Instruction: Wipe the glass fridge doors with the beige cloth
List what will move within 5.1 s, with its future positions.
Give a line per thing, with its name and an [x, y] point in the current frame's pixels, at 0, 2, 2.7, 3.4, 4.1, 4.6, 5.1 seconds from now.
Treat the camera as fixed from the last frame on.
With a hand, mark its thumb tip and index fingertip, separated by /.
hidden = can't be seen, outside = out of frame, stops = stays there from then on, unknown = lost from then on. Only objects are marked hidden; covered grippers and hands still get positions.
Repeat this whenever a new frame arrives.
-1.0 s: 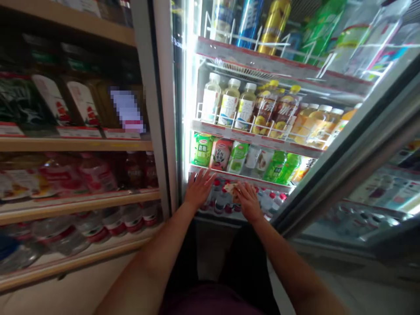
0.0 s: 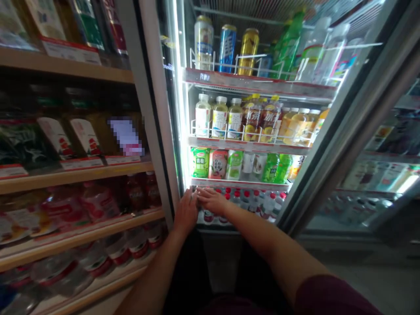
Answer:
beige cloth: [199, 195] [297, 200] [248, 187] [218, 188] [209, 178] [217, 165] [230, 148]
left hand: [194, 204]/[196, 190] [231, 202]/[237, 192] [221, 204]/[228, 192] [199, 186]/[201, 174] [196, 182]/[199, 172] [199, 161]/[198, 147] [197, 158]/[199, 145]
right hand: [202, 205]/[197, 204] [282, 203]/[294, 196] [253, 199]/[244, 191] [227, 194]/[218, 188] [221, 180]/[213, 175] [228, 167]/[220, 158] [239, 154]/[233, 143]

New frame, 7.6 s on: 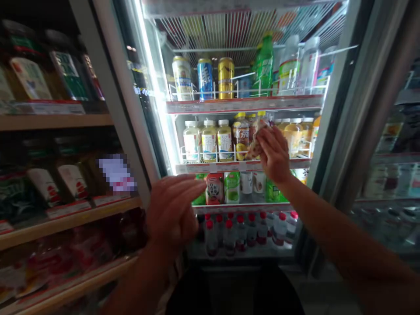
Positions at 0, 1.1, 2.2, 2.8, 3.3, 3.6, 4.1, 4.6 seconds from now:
beige cloth: [259, 140] [228, 184] [261, 106] [224, 154] [237, 147] [260, 133] [229, 155] [230, 139]
left hand: [206, 201]/[196, 178] [190, 172]/[186, 155] [188, 169]/[184, 154] [191, 150]/[184, 133] stops
right hand: [257, 156]/[254, 141] [237, 183]/[223, 181] [252, 130]/[249, 109] [237, 160]/[222, 154] [247, 157]/[232, 150] [258, 153]/[252, 138] [238, 164]/[225, 157] [240, 152]/[226, 144]

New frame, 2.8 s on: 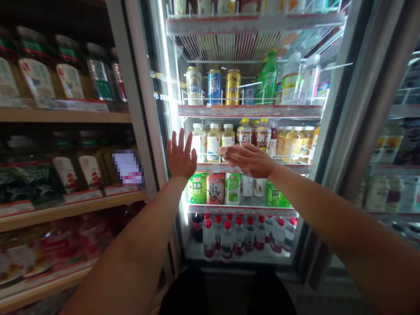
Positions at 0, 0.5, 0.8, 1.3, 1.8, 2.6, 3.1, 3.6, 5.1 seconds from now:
beige cloth: [226, 155] [238, 149] [260, 137] [231, 155] [233, 141] [238, 145] [229, 161] [232, 149] [260, 164]
right hand: [238, 161]/[224, 155] [247, 158]/[234, 151] [258, 155]/[252, 141] [239, 165]/[227, 157] [241, 154]/[228, 145] [244, 157]/[231, 149] [243, 166]/[227, 162] [243, 161]/[228, 153] [269, 168]/[257, 162]

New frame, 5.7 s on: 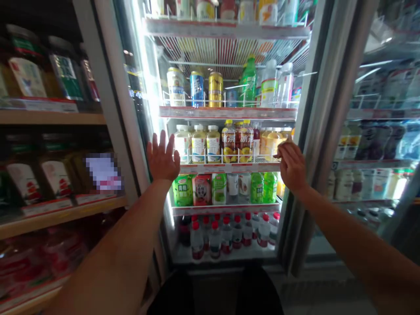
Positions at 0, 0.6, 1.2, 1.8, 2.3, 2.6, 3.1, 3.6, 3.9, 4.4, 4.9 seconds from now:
beige cloth: [285, 147] [257, 174] [218, 194] [185, 188] [182, 183] [181, 188] [198, 187] [207, 188] [209, 179] [213, 177] [231, 186]
left hand: [179, 151]/[172, 135] [178, 167]/[171, 152] [180, 179]/[173, 164] [179, 181]/[175, 166] [180, 188]/[164, 174] [193, 196]/[184, 182] [199, 197]/[203, 182] [205, 199]/[210, 185] [209, 191]/[213, 176] [215, 192]/[222, 177] [228, 204]/[238, 191]
right hand: [279, 162]/[275, 149] [257, 186]/[251, 175] [224, 201]/[212, 193] [193, 197]/[179, 185] [206, 187]/[200, 172] [249, 176]/[246, 163] [252, 180]/[249, 166] stops

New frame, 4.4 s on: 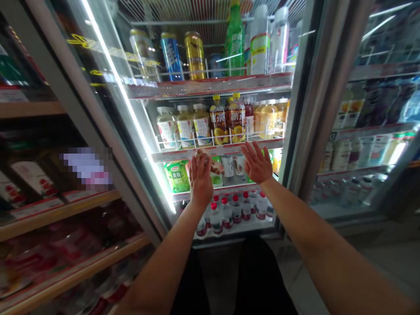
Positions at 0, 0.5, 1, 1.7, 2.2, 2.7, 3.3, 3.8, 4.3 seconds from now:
beige cloth: [203, 162] [223, 170] [227, 175] [218, 175] [222, 168] [237, 173] [248, 184] [251, 191] [228, 195]
left hand: [208, 177]/[212, 161] [222, 187]/[231, 173] [223, 188]/[232, 175] [223, 185]/[225, 179] [223, 180]/[229, 178] [236, 186]/[245, 180] [246, 192]/[253, 187] [250, 197]/[256, 192] [222, 202]/[228, 198]
right hand: [245, 161]/[241, 146] [245, 161]/[241, 147] [245, 161]/[241, 146] [245, 161]/[240, 147] [245, 161]/[240, 147] [245, 161]/[240, 147] [268, 160]/[273, 146] stops

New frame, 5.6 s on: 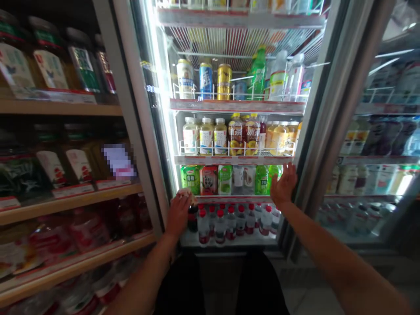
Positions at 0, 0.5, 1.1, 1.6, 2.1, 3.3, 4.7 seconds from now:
beige cloth: [186, 196] [184, 173] [192, 146] [212, 143] [223, 150] [255, 169] [280, 140]
left hand: [183, 204]/[192, 192] [182, 180]/[188, 166] [194, 158]/[198, 145] [213, 154]/[220, 143] [221, 160]/[229, 151] [201, 156]/[200, 139] [201, 156]/[202, 141]
right hand: [274, 175]/[284, 162] [243, 164]/[242, 151] [244, 165]/[244, 152] [245, 165]/[245, 152] [245, 166]/[245, 152] [261, 170]/[254, 163] [278, 147]/[276, 136]

